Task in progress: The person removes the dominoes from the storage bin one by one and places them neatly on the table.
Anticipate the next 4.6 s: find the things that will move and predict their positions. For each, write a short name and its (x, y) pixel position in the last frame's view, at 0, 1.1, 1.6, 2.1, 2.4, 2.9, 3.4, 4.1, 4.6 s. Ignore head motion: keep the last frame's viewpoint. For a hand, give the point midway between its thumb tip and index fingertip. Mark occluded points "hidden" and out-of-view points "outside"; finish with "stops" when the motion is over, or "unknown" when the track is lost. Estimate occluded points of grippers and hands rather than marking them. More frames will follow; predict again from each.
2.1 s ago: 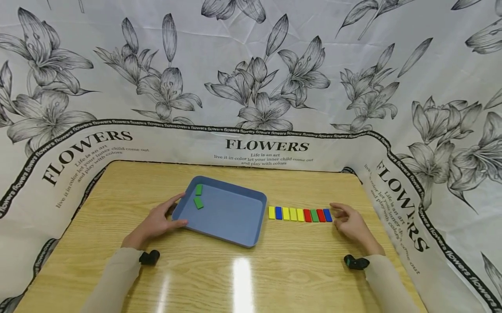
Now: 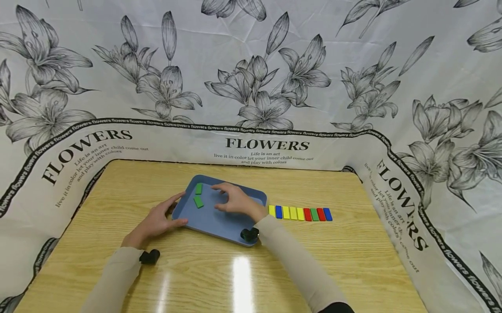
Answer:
green domino: (199, 201) (198, 202) (197, 202) (198, 202) (199, 200) (211, 197) (231, 192) (276, 195) (309, 205)
right hand: (221, 195) (207, 200) (205, 201) (206, 201) (207, 199) (217, 196) (238, 192) (282, 195) (315, 204)

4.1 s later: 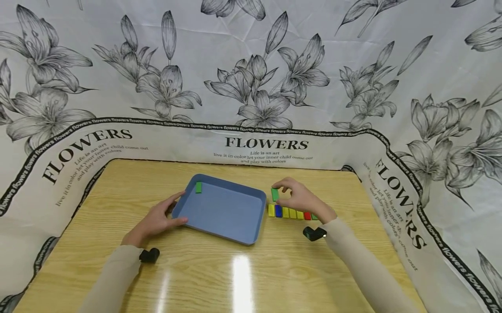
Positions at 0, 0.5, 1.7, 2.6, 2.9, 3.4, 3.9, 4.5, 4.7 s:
green domino: (275, 194) (308, 204) (335, 213) stops
right hand: (282, 194) (314, 203) (341, 213) (339, 213) (340, 209) (331, 194) (277, 183) (227, 190) (220, 193)

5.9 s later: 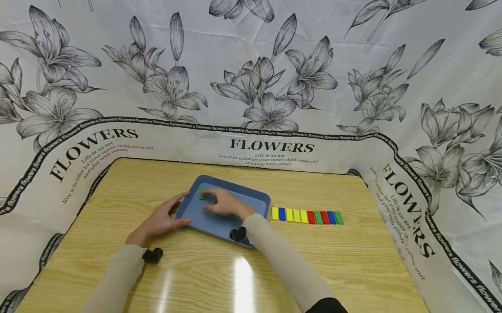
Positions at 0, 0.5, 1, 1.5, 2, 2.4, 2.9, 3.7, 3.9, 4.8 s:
green domino: (202, 194) (202, 195) (202, 194) (207, 196) (210, 198) (217, 195) (252, 202) (319, 222) (327, 224) (349, 223)
right hand: (210, 199) (210, 194) (210, 192) (215, 194) (217, 196) (224, 194) (259, 201) (325, 221) (332, 223) (354, 222)

